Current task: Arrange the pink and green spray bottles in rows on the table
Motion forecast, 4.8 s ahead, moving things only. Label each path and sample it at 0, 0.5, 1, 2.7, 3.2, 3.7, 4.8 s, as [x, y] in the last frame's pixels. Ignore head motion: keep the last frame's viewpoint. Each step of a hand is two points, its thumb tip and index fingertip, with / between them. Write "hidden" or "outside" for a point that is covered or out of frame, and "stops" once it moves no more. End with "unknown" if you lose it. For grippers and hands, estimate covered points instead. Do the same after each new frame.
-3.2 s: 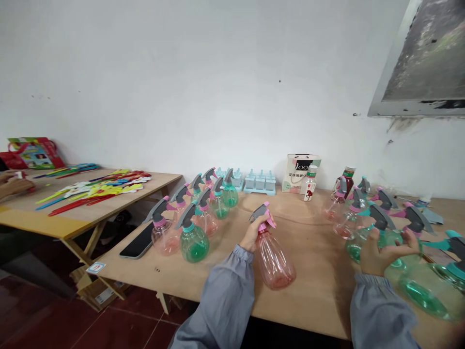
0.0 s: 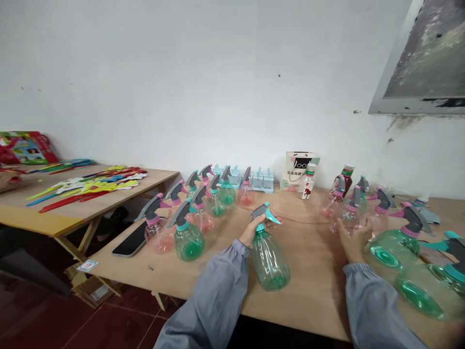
green spray bottle with teal collar: [269, 254] [267, 252] [248, 229] [241, 202] stops
pink spray bottle: [349, 218] [350, 218] [341, 222] [263, 243] [262, 250] [265, 250] [230, 218]
pink spray bottle: [333, 204] [333, 204] [333, 204] [305, 223] [301, 231] [300, 231] [297, 235]
left hand: [267, 213]/[273, 218] [264, 213]/[272, 215] [259, 210]/[254, 206] [265, 215]/[271, 210] [267, 216]/[272, 216] [265, 217]/[268, 216] [244, 211]/[221, 199]
right hand: [338, 220]/[366, 217] [334, 220]/[361, 216] [326, 224]/[349, 219] [301, 224]/[310, 213] [295, 234]/[302, 219] [295, 234]/[303, 219] [291, 242]/[303, 225]

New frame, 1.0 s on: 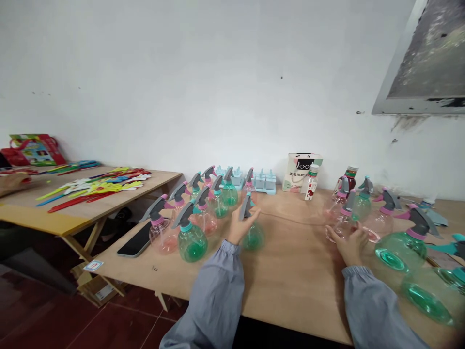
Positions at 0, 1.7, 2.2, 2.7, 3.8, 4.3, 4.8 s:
green spray bottle with teal collar: [251, 230] [243, 203] stops
pink spray bottle: [344, 224] [265, 244] [264, 251] [268, 251] [232, 219] stops
pink spray bottle: [336, 203] [308, 225] [304, 233] [303, 233] [299, 236] [274, 253] [263, 264]
green spray bottle with teal collar: [434, 289] [434, 289] [434, 289] [434, 289] [434, 289] [434, 289] [367, 274]
left hand: [262, 211]/[256, 207] [268, 216]/[273, 211] [269, 217]/[274, 217] [268, 218]/[270, 218] [246, 212]/[224, 200] [282, 236]/[275, 210] [269, 230]/[269, 228]
right hand: [328, 225]/[352, 221] [303, 225]/[313, 214] [298, 236]/[305, 220] [298, 236]/[305, 220] [294, 243]/[305, 227] unknown

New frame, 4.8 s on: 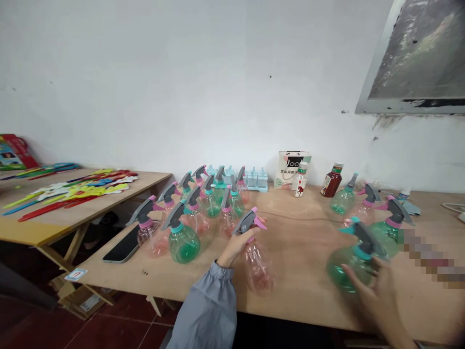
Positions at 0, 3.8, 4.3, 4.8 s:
pink spray bottle: [256, 260] [222, 245] stops
green spray bottle with teal collar: [352, 263] hidden [283, 229] [266, 197]
left hand: [261, 226]/[262, 225] [280, 253]/[281, 238] [291, 249]/[278, 223] [272, 206]/[255, 198]

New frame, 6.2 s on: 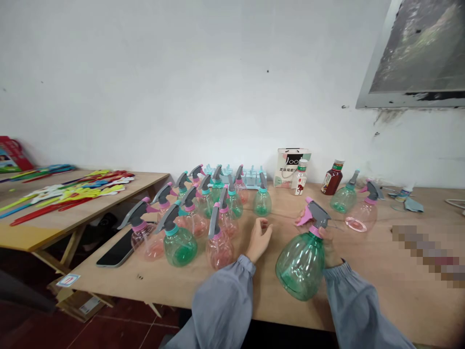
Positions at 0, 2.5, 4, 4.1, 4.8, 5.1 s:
pink spray bottle: [362, 213] [323, 274] [294, 254] [294, 254] [290, 251] [290, 251]
green spray bottle with teal collar: [344, 196] [344, 196] hidden [343, 197] [349, 274] [354, 285]
left hand: [271, 225]/[267, 224] [269, 228]/[260, 212] [298, 269]/[293, 227] [298, 268]/[292, 227] [297, 267]/[289, 225] [296, 266]/[288, 225]

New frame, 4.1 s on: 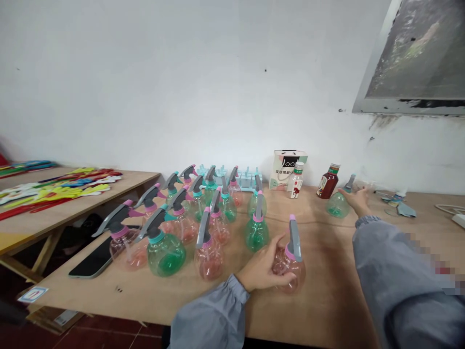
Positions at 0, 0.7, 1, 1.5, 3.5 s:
green spray bottle with teal collar: [339, 201] [348, 287] [356, 304] [349, 314] [342, 203]
right hand: [337, 187]/[358, 186] [364, 253]/[343, 226] [395, 274]/[361, 239] [375, 273]/[353, 253] [337, 207]/[348, 201]

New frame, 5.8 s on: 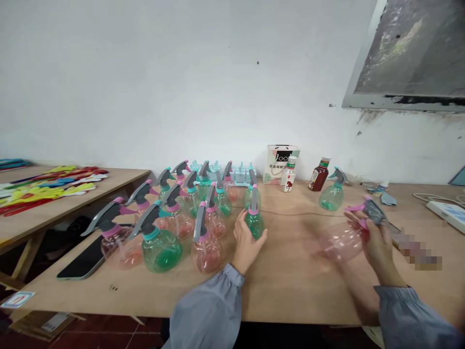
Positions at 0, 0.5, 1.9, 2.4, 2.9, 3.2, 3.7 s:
green spray bottle with teal collar: [252, 192] [252, 192] [253, 192] [255, 208] [254, 212] [255, 213] [259, 215]
green spray bottle with pink collar: [253, 221] [254, 220] hidden [293, 265] [291, 261] [329, 246] hidden
pink spray bottle: [347, 237] hidden [353, 209] stops
left hand: [262, 228]/[248, 211] [260, 229]/[249, 212] [263, 197]/[242, 185] [263, 215]/[248, 201] [262, 221]/[247, 205] [263, 222]/[248, 206] [267, 224]/[252, 207]

